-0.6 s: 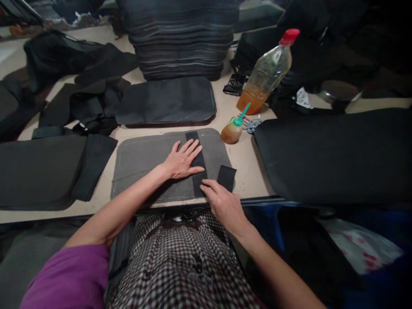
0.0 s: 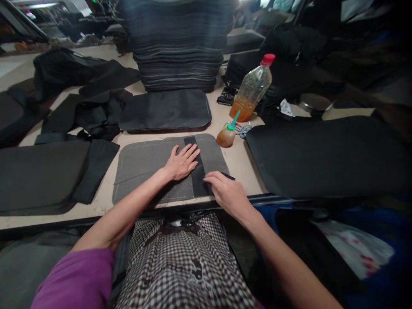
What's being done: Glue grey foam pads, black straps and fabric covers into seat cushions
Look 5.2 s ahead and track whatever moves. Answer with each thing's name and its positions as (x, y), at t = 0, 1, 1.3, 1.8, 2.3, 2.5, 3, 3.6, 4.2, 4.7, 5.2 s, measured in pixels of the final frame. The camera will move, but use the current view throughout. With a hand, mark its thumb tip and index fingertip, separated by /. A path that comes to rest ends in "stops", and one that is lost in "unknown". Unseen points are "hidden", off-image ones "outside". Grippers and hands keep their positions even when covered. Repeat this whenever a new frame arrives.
right hand: (213, 185)/(204, 181) (204, 198)/(199, 193) (203, 198)/(198, 195) (203, 194)/(200, 195) (201, 194)/(201, 198) (197, 197)/(199, 193) (198, 194)/(199, 193) (203, 192)/(202, 194) (205, 194)/(201, 186) (205, 193)/(203, 192) (204, 187)/(202, 189)

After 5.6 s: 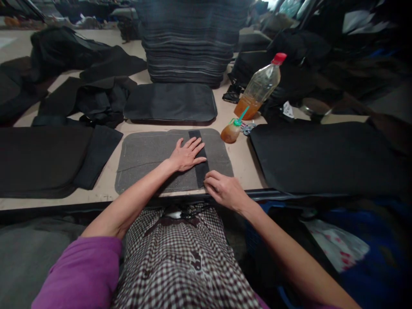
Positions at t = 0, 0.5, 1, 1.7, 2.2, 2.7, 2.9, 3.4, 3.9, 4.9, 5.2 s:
right hand: (207, 185)/(206, 186) (207, 185)/(205, 182) (205, 182)/(204, 183) (207, 187)/(203, 183) (207, 186)/(206, 187) (207, 186)/(207, 187) (210, 189)/(204, 185) (219, 203)/(204, 185) (223, 206)/(205, 186) (218, 201)/(203, 185) (217, 191)/(211, 182)

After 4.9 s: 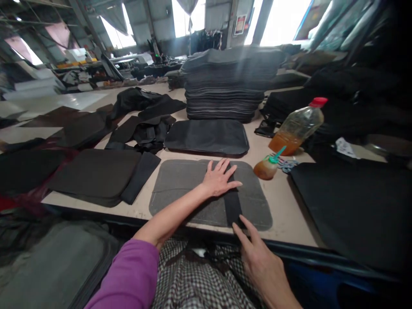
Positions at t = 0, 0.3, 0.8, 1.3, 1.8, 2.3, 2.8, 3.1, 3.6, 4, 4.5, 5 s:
black strap: hidden hidden (203, 251) (180, 246) (194, 250) (178, 248) (180, 211) (182, 193) (182, 190) stops
left hand: (242, 184)/(237, 166) (222, 221)/(223, 190) (208, 259)/(209, 246) (178, 237)/(183, 224) (166, 216)/(168, 208) (172, 212)/(177, 212) (175, 182)/(172, 185) (182, 165)/(182, 166) (184, 165)/(182, 164) (181, 164)/(184, 167) (186, 161)/(184, 160) (186, 163)/(184, 162)
right hand: (252, 249)/(234, 224) (252, 236)/(245, 224) (208, 204)/(206, 200) (185, 245)/(185, 238) (194, 227)/(194, 231) (180, 234)/(184, 240) (184, 211)/(186, 202) (184, 196)/(186, 190) (184, 194)/(183, 189) (184, 196)/(183, 190) (184, 195)/(183, 189) (183, 198)/(181, 193)

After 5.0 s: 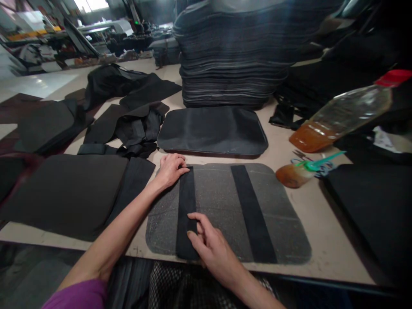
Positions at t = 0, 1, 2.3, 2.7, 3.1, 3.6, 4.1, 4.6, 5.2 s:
left hand: (187, 170)/(184, 169) (191, 189)/(191, 175) (188, 193)/(190, 176) (190, 192)/(190, 174) (189, 189)/(190, 171) (187, 177)/(185, 162) (178, 168)/(177, 165) (172, 173)/(179, 170) (183, 175)/(185, 164)
right hand: (191, 232)/(187, 220) (188, 239)/(186, 224) (183, 248)/(188, 245) (184, 259)/(177, 248) (189, 263)/(178, 249) stops

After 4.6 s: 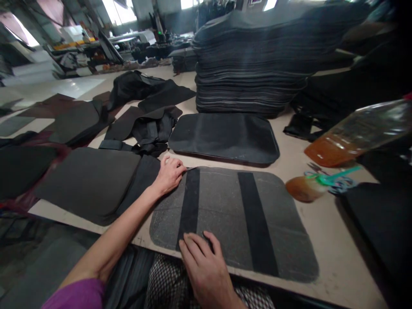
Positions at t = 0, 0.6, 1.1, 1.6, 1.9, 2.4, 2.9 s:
black strap: (190, 206) (191, 208) (194, 213) (202, 216) (194, 217) stops
black fabric cover: (387, 243) (387, 243) (387, 243) (387, 243) (387, 243) (387, 243) outside
left hand: (180, 172)/(187, 171) (190, 176)/(193, 166) (199, 201)/(201, 184) (192, 180)/(195, 161) (179, 197)/(180, 177) (174, 237)/(173, 213) (236, 273)/(234, 256)
right hand: (186, 259)/(179, 243) (187, 260)/(179, 244) (187, 260)/(181, 244) (189, 266)/(190, 259) (183, 253)/(184, 253) (250, 259)/(246, 241) outside

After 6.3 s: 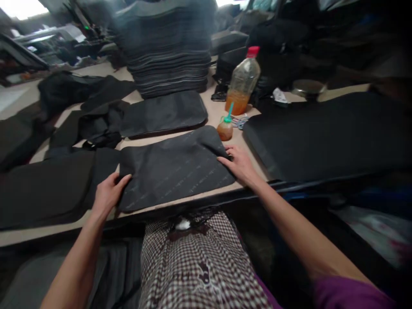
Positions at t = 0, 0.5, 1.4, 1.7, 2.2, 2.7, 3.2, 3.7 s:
black fabric cover: (175, 169) (160, 177) (156, 180) (161, 176) (165, 172) stops
left hand: (131, 176)/(126, 179) (124, 178)/(119, 184) (127, 181)/(121, 185) (127, 181)/(120, 176) (128, 181)/(121, 176) (128, 181)/(122, 177) (128, 181)/(123, 177) (127, 181)/(118, 173)
right hand: (220, 158)/(225, 159) (218, 159)/(225, 160) (217, 160)/(224, 159) (217, 159)/(224, 157) (218, 158)/(225, 160) (218, 159)/(225, 160) (218, 159)/(225, 160) (218, 159)/(224, 148)

